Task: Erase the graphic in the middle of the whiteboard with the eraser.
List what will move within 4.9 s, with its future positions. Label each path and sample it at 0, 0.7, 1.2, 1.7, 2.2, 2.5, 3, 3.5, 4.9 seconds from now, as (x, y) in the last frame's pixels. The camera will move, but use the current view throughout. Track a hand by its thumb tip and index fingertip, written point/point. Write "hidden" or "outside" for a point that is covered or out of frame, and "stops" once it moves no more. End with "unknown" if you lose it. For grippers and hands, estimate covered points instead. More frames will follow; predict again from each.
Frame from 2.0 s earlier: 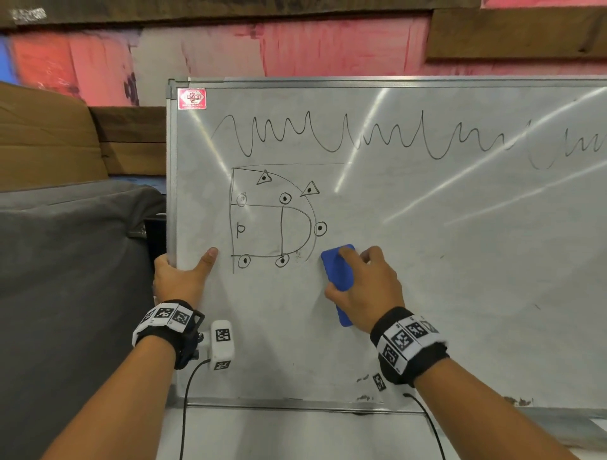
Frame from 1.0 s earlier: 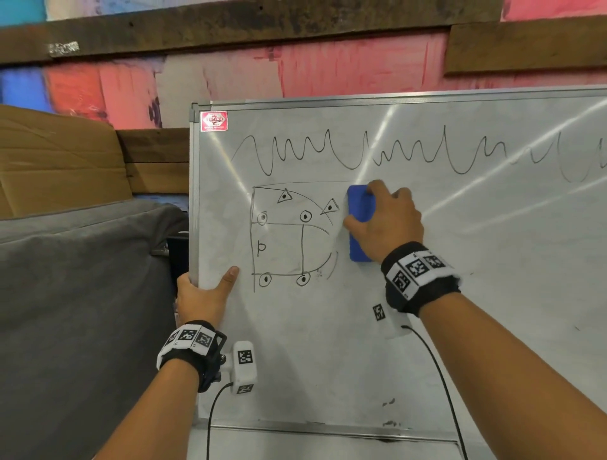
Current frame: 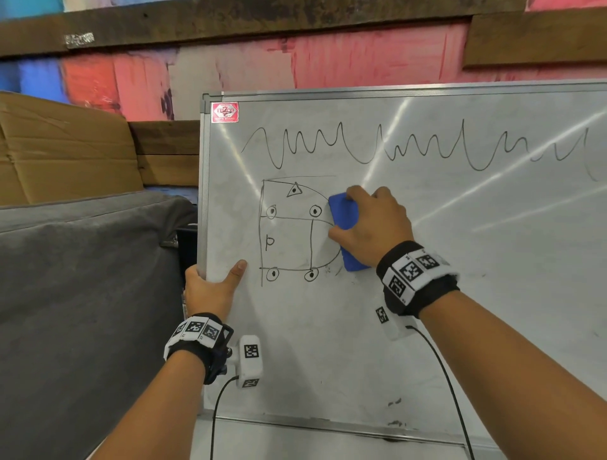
blue whiteboard eraser: (352, 230) (352, 298) (345, 299) (330, 305) (307, 308) (294, 307) (280, 310) (289, 293) (320, 258)
right hand: (333, 225)/(349, 195) (335, 294)/(348, 262) (329, 300)/(339, 268) (315, 309)/(324, 279) (291, 311)/(301, 279) (279, 310)/(289, 278) (264, 312)/(272, 281) (274, 297)/(283, 266) (306, 255)/(321, 226)

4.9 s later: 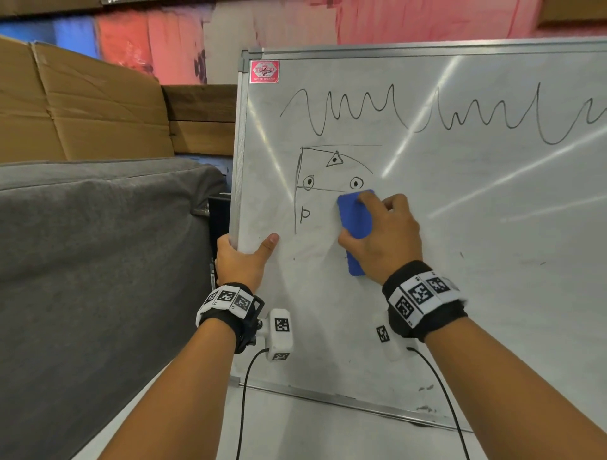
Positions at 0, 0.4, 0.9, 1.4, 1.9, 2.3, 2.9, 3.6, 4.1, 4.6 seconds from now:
blue whiteboard eraser: (359, 232) (365, 214) (375, 198) (389, 187) (360, 204) (353, 206) (341, 177) (317, 178) (312, 192) (322, 234)
left hand: (275, 235)/(242, 237) (276, 234)/(243, 237) (275, 234)/(241, 236) (275, 234)/(242, 237) (277, 233)/(243, 236) (276, 233)/(242, 235) (277, 233)/(243, 236) (277, 232)/(243, 235) (242, 224)/(243, 237) (241, 223)/(245, 235)
right hand: (345, 229)/(362, 200) (350, 208)/(366, 178) (359, 193)/(378, 163) (374, 181)/(396, 152) (343, 199)/(360, 168) (337, 202)/(355, 172) (324, 174)/(342, 145) (301, 178)/(316, 149) (297, 199)/(308, 170) (310, 248)/(314, 219)

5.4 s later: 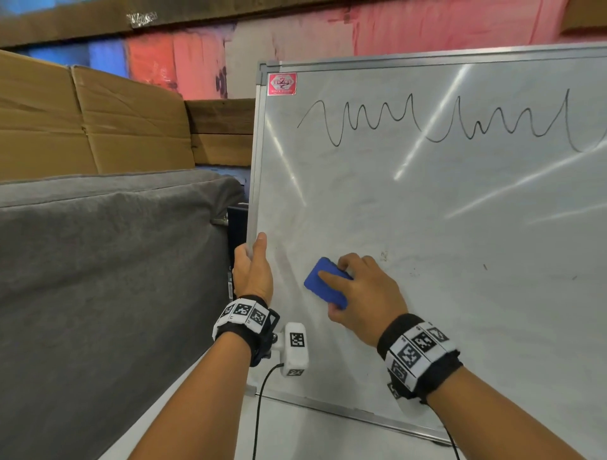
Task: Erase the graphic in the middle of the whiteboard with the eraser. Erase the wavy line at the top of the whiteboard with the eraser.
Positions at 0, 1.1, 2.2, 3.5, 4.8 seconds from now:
blue whiteboard eraser: (340, 289) (334, 135) (279, 148) (304, 130) (278, 135)
left hand: (260, 235)/(262, 245) (355, 107)/(327, 111) (298, 139)/(279, 112) (322, 117)/(303, 88) (295, 129)/(282, 95)
right hand: (334, 311)/(326, 281) (361, 138)/(367, 124) (428, 57)/(434, 68) (443, 52)/(443, 63) (442, 52)/(442, 55)

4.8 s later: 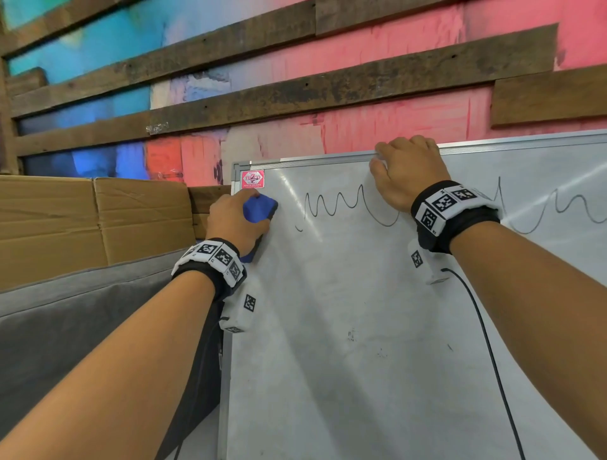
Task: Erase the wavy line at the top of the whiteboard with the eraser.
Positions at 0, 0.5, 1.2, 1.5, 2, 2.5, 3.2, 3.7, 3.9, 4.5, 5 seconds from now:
blue whiteboard eraser: (253, 226) (261, 223) (281, 244) (283, 235) (292, 220) (287, 261) (304, 240) (309, 225) (313, 241) (323, 220) (332, 218)
left hand: (267, 221)/(256, 193) (281, 224)/(269, 200) (298, 256)/(293, 228) (298, 229)/(286, 207) (309, 204)/(288, 181) (305, 251)/(291, 227) (321, 228)/(305, 208) (324, 213)/(310, 192) (334, 233)/(322, 205) (340, 207)/(327, 184) (349, 204)/(333, 184)

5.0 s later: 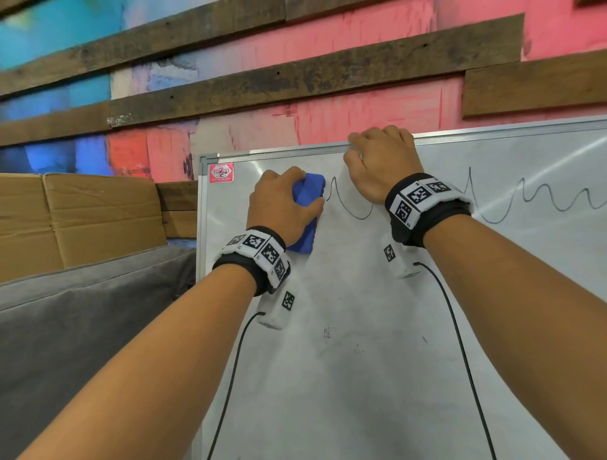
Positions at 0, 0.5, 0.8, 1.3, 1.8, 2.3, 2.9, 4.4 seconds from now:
blue whiteboard eraser: (304, 212) (317, 208) (329, 227) (337, 237) (342, 230) (354, 229) (369, 246) (375, 202)
left hand: (322, 197)/(305, 176) (336, 194)/(321, 171) (351, 215)/(339, 191) (360, 227)/(346, 202) (363, 224)/(353, 199) (378, 224)/(370, 194) (392, 246)/(387, 213) (391, 177)/(369, 154)
right hand: (354, 151)/(358, 152) (372, 138)/(378, 150) (396, 138)/(401, 152) (404, 148)/(402, 148) (410, 148)/(403, 141) (418, 142)/(423, 150) (419, 148)/(421, 151) (409, 167)/(401, 146)

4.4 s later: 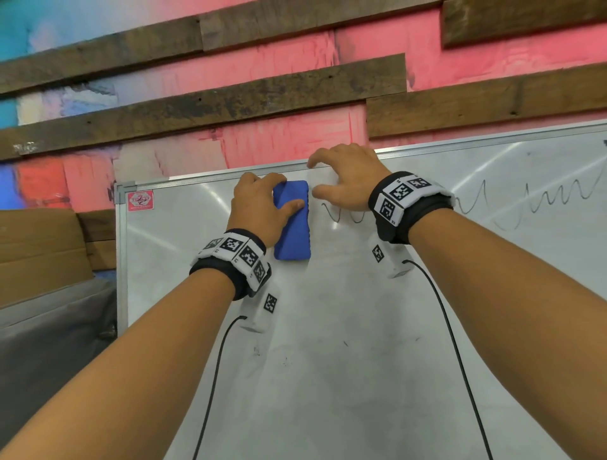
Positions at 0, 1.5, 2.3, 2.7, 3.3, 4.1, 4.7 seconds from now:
blue whiteboard eraser: (291, 220) (293, 219) (339, 232) (348, 242) (366, 234) (384, 252) (398, 245)
left hand: (302, 197)/(283, 176) (258, 195)/(252, 170) (255, 192)/(251, 166) (255, 192)/(251, 165) (249, 190)/(271, 159) (317, 184)/(303, 160) (336, 168)/(318, 171)
right hand: (314, 188)/(311, 168) (271, 231)/(289, 193) (328, 250)/(333, 216) (335, 262)/(342, 226) (349, 248)/(362, 213) (368, 272)/(376, 233) (386, 263)/(391, 228)

